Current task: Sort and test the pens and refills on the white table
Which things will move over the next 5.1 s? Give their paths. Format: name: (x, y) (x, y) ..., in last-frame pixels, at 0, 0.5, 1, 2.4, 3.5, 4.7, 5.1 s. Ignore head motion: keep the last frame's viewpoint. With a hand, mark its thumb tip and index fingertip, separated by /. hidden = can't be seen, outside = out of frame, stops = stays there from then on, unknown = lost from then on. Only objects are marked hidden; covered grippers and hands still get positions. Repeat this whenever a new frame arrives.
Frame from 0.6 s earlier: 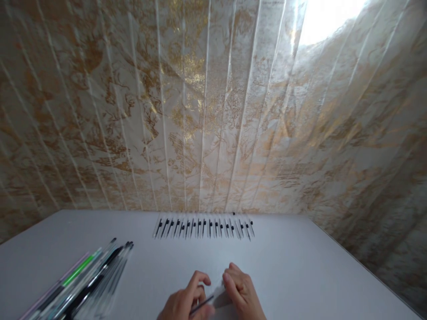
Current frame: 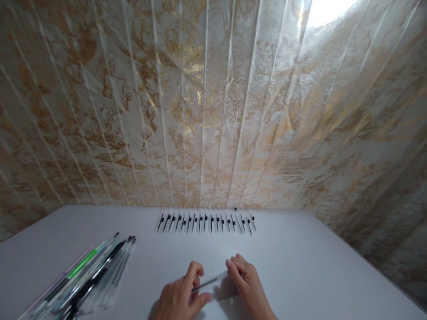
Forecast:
clear pen barrel: (211, 281) (212, 276) (213, 274) (196, 248) (211, 278) (150, 247) hidden
black pen refill: hidden hidden hidden (260, 245) (211, 292) (151, 255) (150, 259)
left hand: (201, 288)/(201, 286) (198, 288)/(204, 278) (199, 281)/(202, 285) (195, 262)/(195, 280) (217, 293)/(210, 313) (146, 258)/(147, 250) (151, 242)/(156, 232)
right hand: (227, 259)/(239, 279) (229, 257)/(239, 275) (230, 254)/(238, 274) (265, 233)/(264, 241) (208, 264)/(206, 274) (167, 262)/(160, 255) (150, 265)/(153, 246)

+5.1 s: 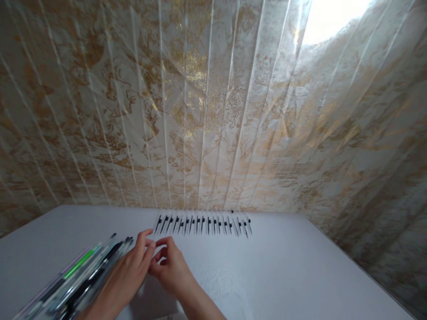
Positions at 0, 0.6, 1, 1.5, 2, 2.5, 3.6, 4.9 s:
small black pen cap: hidden hidden hidden (147, 267) (150, 258) (150, 260) (149, 260) (146, 267)
left hand: (150, 243)/(154, 233) (146, 247)/(146, 245) (139, 260)/(147, 250) (141, 258)/(150, 249) (135, 266)/(150, 248) (142, 258)/(151, 245) (136, 258)/(151, 245) (123, 258)/(127, 252)
right hand: (148, 266)/(151, 248) (155, 263)/(153, 264) (159, 258)/(154, 249) (163, 269)/(151, 255) (156, 267)/(150, 250) (160, 262)/(150, 253) (160, 264)/(149, 256) (213, 309)/(206, 295)

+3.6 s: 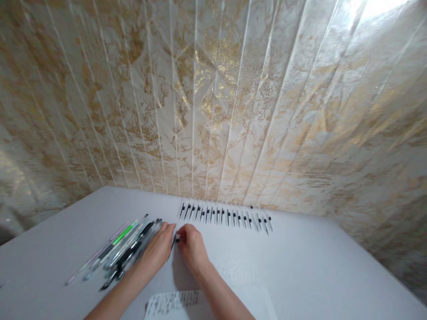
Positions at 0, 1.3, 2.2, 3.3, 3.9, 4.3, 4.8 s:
left hand: (166, 237)/(177, 228) (157, 234)/(159, 230) (219, 271)/(223, 275) (214, 272)/(219, 272) (213, 271)/(216, 272) (212, 273)/(218, 266) (222, 267)/(223, 295)
right hand: (186, 245)/(177, 236) (235, 293)/(228, 279) (232, 255)/(238, 274) (243, 253)/(251, 271) (244, 250)/(252, 272) (241, 251)/(250, 271) (244, 255)/(249, 273)

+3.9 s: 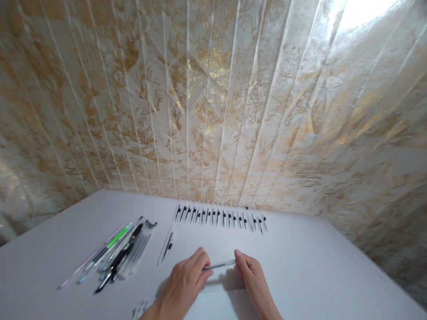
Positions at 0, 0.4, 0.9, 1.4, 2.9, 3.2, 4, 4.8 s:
clear pen barrel: (220, 265) (220, 263) (222, 268) (212, 257) (194, 285) (181, 256) (172, 251) (172, 251)
black pen refill: hidden hidden hidden hidden (207, 249) (187, 253) (178, 251) (173, 249)
left hand: (207, 271)/(209, 271) (206, 273)/(211, 266) (214, 266)/(215, 293) (204, 256)/(205, 272) (207, 262)/(206, 275) (185, 246)/(185, 254) (166, 241)/(168, 236) (167, 242)/(169, 234)
right hand: (237, 249)/(245, 270) (234, 250)/(243, 269) (236, 254)/(241, 271) (243, 243)/(242, 259) (206, 245)/(210, 252) (184, 240)/(192, 249) (185, 246)/(183, 236) (171, 270)/(178, 246)

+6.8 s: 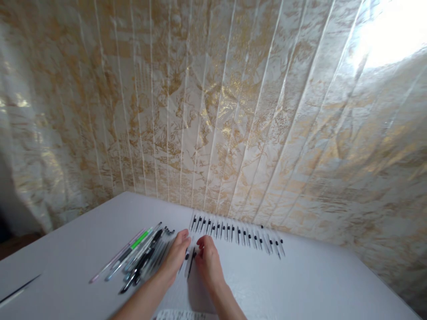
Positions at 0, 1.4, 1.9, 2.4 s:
left hand: (188, 238)/(191, 230) (187, 239)/(190, 232) (184, 262)/(183, 239) (169, 280)/(174, 265)
right hand: (205, 261)/(197, 248) (204, 255)/(196, 245) (216, 262)/(210, 251) (257, 282)/(254, 279)

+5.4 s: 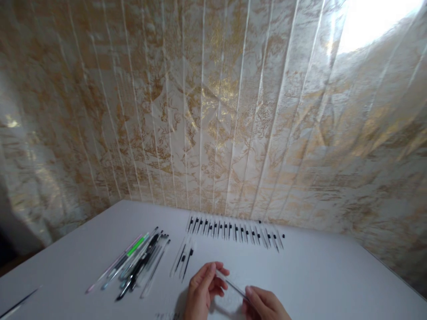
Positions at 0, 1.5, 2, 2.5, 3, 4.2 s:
clear pen barrel: (238, 290) (242, 278) (258, 269) (221, 267) (217, 287) hidden
black pen refill: hidden hidden (198, 270) hidden hidden (188, 292)
left hand: (216, 262)/(222, 265) (218, 261)/(217, 271) (201, 231)/(196, 246) (220, 248)/(223, 262) (220, 254)/(219, 263) (196, 242)/(197, 242)

